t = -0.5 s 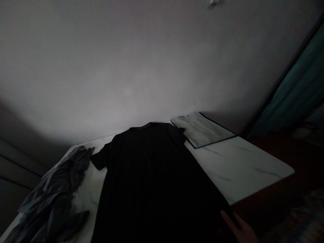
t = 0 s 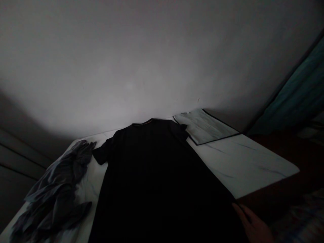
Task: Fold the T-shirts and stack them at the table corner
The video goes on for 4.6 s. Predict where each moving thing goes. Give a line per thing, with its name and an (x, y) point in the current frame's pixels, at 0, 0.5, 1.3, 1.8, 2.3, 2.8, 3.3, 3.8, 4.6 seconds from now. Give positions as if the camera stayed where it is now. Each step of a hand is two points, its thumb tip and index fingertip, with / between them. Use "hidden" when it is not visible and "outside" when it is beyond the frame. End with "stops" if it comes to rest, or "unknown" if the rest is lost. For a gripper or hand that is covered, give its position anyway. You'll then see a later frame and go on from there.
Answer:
black T-shirt: (156, 181) (155, 174) (149, 166) (148, 156) (152, 148) (146, 142) (146, 142) (146, 142) (146, 149)
right hand: (234, 208)/(230, 207) (186, 177)/(182, 167) (157, 154)/(155, 145) (149, 138)/(147, 133) (180, 118)/(179, 119) (183, 121)/(183, 121) (192, 123)/(191, 123) (189, 128)/(191, 129) (178, 130)/(176, 129)

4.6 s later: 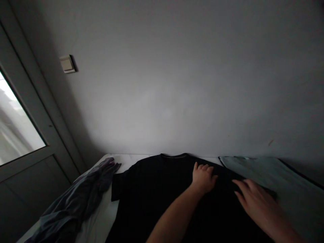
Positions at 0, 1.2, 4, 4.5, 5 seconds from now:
black T-shirt: (175, 199) (186, 207) (183, 214) (191, 215) (189, 219)
left hand: (217, 176)/(213, 168) (116, 174)/(116, 174) unknown
right hand: (237, 192)/(231, 185) (133, 171)/(135, 162) (112, 186)/(105, 183) (117, 202)/(115, 201) (129, 196)/(130, 182)

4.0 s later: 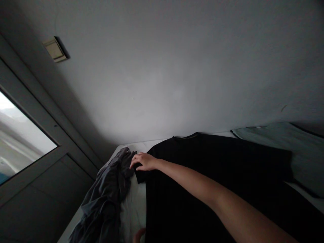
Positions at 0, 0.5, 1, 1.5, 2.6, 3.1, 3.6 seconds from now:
black T-shirt: (208, 182) (214, 181) (215, 185) (218, 189) (235, 239) outside outside
right hand: (137, 171)/(130, 169) (145, 183)/(143, 183) (156, 176)/(153, 165) (166, 183)/(164, 167) outside outside outside/(232, 237)

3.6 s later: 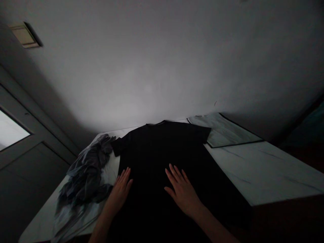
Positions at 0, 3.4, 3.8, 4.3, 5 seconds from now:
black T-shirt: (170, 175) (171, 156) (169, 153) stops
left hand: (129, 181)/(130, 170) (143, 173)/(145, 171) (136, 131)/(138, 129) (137, 127)/(138, 128) (140, 129)/(141, 128)
right hand: (167, 187)/(167, 170) (153, 132)/(151, 135) (151, 133)/(152, 129) (152, 131)/(153, 129) (156, 132)/(153, 129)

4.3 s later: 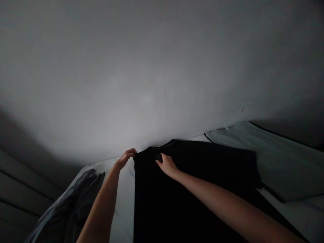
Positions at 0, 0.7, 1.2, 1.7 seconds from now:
black T-shirt: (187, 196) (190, 201) (190, 202) (194, 203)
left hand: (134, 157)/(137, 156) (139, 158)/(141, 156) (140, 157)/(142, 155) (146, 164)/(144, 156)
right hand: (157, 161)/(158, 156) (164, 167)/(159, 160) (166, 164)/(162, 164) (145, 181)/(149, 166)

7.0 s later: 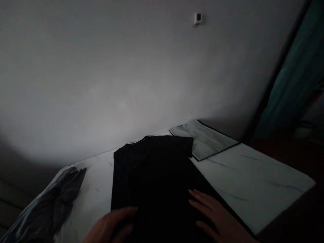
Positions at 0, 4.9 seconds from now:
black T-shirt: (162, 190) (153, 188)
left hand: (125, 219)/(126, 207) (160, 159)/(161, 157)
right hand: (198, 225)/(189, 204) (206, 240)/(192, 216)

